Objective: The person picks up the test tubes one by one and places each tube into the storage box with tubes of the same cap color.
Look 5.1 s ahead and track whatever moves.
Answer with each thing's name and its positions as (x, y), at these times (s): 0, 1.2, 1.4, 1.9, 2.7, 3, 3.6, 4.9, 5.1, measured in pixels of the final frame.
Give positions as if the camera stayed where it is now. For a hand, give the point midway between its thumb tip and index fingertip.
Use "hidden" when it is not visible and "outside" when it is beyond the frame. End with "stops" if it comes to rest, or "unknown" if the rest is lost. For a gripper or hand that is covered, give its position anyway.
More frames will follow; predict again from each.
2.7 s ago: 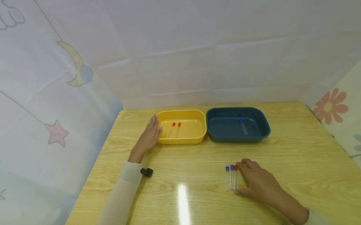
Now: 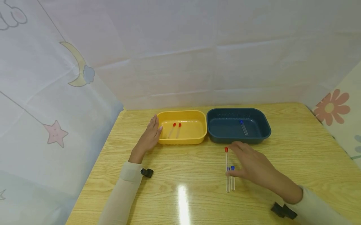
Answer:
red-capped test tube: (227, 160) (217, 148) (215, 145) (211, 141) (202, 134) (199, 132) (194, 127) (189, 123) (189, 123)
right hand: (231, 161) (222, 148) (219, 146) (214, 141) (205, 134) (201, 132) (197, 128) (192, 122) (192, 122)

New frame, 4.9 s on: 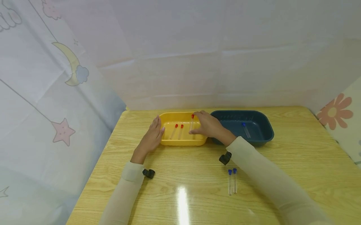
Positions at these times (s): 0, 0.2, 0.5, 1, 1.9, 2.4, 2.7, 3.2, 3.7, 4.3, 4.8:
red-capped test tube: (192, 124) (192, 124) (190, 124) (188, 127) (188, 131) stops
right hand: (194, 124) (194, 124) (193, 124) (190, 127) (190, 131) (190, 133) (190, 134) (190, 135) (190, 135) (190, 135) (190, 130)

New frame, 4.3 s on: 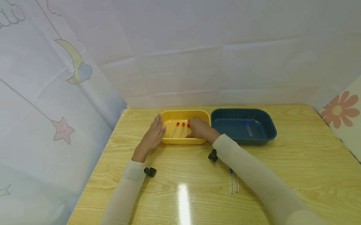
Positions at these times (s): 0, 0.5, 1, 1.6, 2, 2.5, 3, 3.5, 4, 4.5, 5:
right hand: (191, 133) (191, 129) (191, 127) (195, 125) (201, 125) (208, 124) (217, 125) (224, 124) (232, 123) (238, 122) (246, 122)

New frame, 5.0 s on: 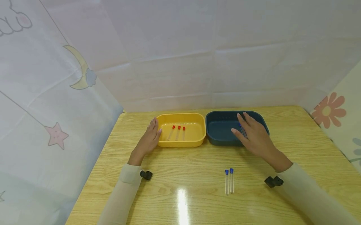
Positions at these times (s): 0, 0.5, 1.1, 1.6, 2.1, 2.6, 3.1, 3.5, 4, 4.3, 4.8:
right hand: (240, 123) (246, 123) (254, 122) (259, 121) stops

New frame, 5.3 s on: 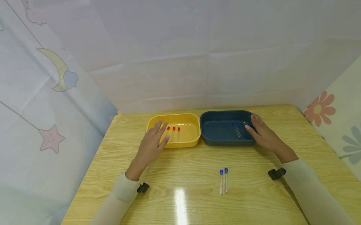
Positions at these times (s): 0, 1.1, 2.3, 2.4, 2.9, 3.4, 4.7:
left hand: (172, 130) (196, 148) (221, 173) (222, 175) (226, 181) stops

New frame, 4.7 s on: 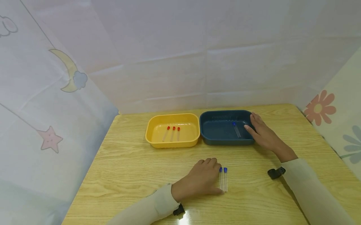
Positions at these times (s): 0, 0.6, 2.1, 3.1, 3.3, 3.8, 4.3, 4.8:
blue-capped test tube: (221, 179) (222, 174) (224, 153) (224, 139) (223, 137) (224, 132) (225, 128) (226, 124)
left hand: (226, 182) (228, 175) (228, 153) (227, 139) (227, 137) (228, 132) (229, 128) (231, 124)

